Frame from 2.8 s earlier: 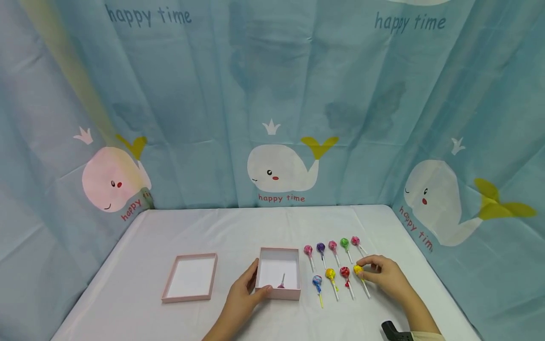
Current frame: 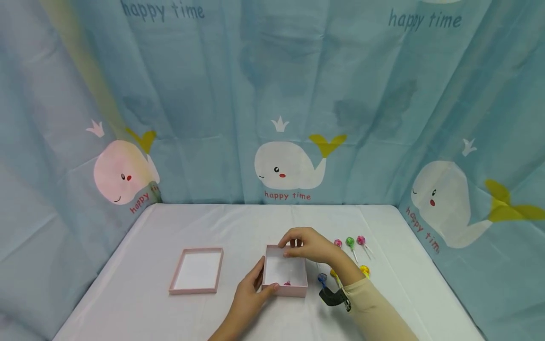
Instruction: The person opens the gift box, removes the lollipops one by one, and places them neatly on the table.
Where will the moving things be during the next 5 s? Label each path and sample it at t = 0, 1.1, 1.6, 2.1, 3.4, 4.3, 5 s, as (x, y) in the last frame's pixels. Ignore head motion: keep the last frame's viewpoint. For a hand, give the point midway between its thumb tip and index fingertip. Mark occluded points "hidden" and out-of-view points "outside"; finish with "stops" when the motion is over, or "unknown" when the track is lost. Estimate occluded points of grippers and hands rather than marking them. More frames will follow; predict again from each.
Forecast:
pink lollipop: (287, 283) hidden hidden hidden (277, 272) (322, 237) (371, 247)
right hand: (276, 253) (276, 286) (280, 287) (283, 288) (268, 276) (315, 239) (367, 248)

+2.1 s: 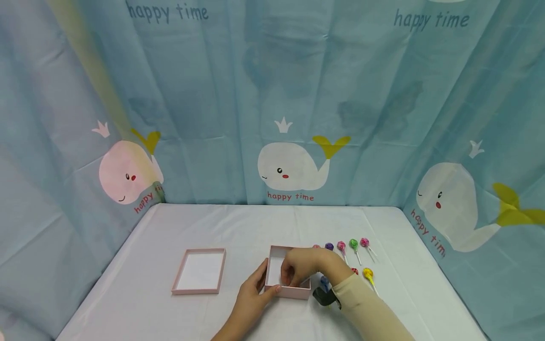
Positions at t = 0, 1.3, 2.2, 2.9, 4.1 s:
pink lollipop: hidden (279, 273) (325, 239) (375, 249) (379, 264)
right hand: (285, 290) (270, 278) (318, 241) (371, 250) (372, 262)

